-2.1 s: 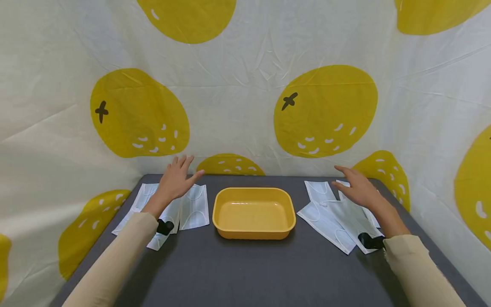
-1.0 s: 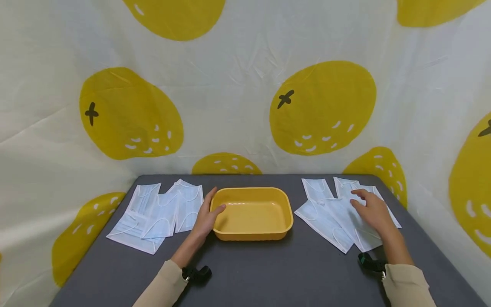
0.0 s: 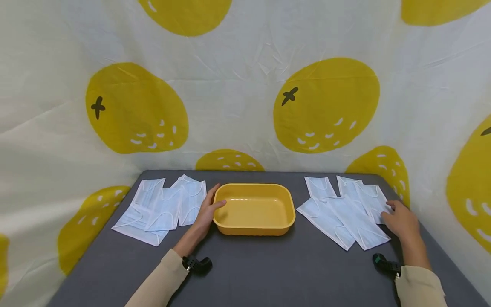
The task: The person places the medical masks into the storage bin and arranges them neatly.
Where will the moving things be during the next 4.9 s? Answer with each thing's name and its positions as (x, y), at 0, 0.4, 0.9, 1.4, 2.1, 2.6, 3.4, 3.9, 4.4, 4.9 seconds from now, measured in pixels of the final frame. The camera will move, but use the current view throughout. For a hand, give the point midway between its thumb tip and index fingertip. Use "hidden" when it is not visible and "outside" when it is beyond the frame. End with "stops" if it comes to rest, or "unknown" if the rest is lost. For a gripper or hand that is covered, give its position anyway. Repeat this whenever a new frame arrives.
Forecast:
light blue medical mask: (377, 203) (375, 204) (376, 204) (376, 205) (377, 206) (378, 206) (385, 197) (379, 186) (361, 177) (340, 172)
right hand: (395, 210) (395, 211) (395, 210) (396, 211) (397, 213) (394, 210) (405, 197) (397, 186) (378, 174) (357, 169)

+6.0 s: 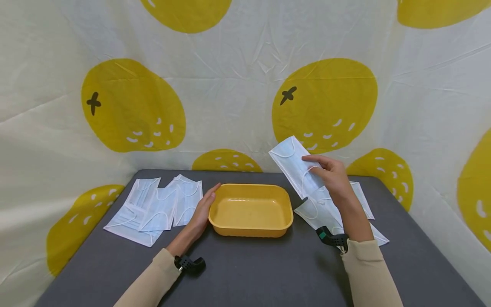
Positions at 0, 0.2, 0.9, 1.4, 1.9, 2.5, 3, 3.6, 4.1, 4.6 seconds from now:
light blue medical mask: (297, 166) (290, 167) (269, 173) (266, 175) (258, 178) (255, 195) (254, 207) stops
right hand: (313, 163) (305, 162) (281, 173) (275, 174) (272, 177) (265, 191) (262, 202) (261, 207) (261, 204) (261, 201)

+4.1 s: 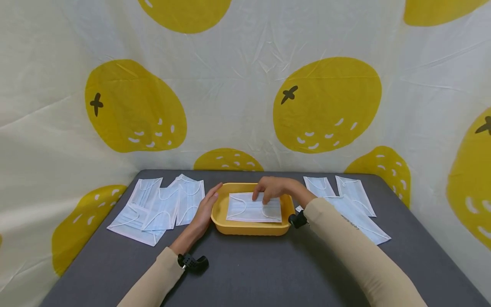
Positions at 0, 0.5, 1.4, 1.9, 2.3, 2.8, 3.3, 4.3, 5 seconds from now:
right hand: (263, 203) (263, 200) (260, 199) (260, 197) (259, 196) (258, 196) (256, 195) (299, 185) (342, 191)

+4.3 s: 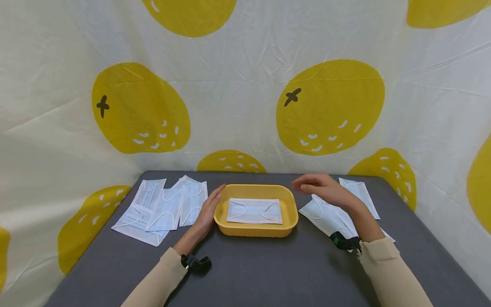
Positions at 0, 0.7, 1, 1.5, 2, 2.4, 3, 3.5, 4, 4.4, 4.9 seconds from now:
light blue medical mask: (353, 222) (353, 222) (353, 222) (353, 222) (353, 222) (353, 222) (353, 222) (363, 223) (365, 221) (366, 221) (366, 217)
right hand: (302, 188) (345, 194) (357, 197) (370, 202) (372, 210) (374, 213) (375, 216) (376, 217) (376, 214) (371, 214) (370, 207)

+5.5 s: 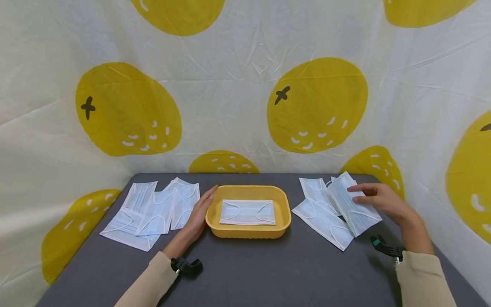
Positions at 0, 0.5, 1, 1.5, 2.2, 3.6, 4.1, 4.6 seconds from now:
light blue medical mask: (354, 204) (348, 194) (339, 190) (332, 189) (319, 191) (281, 189) (271, 196) (261, 200)
right hand: (357, 195) (353, 186) (346, 185) (337, 185) (324, 186) (283, 183) (273, 192) (262, 197)

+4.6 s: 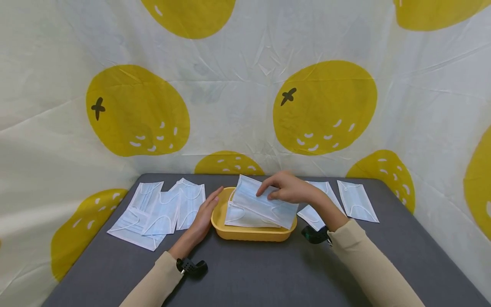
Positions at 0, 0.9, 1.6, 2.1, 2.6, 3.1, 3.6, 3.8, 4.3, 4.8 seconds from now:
light blue medical mask: (265, 201) (258, 209) (256, 211) (256, 211) (255, 212) (255, 211) (254, 212) stops
right hand: (267, 198) (260, 205) (259, 208) (258, 207) (259, 206) (259, 202) (258, 203) (257, 203) (252, 204) (252, 197)

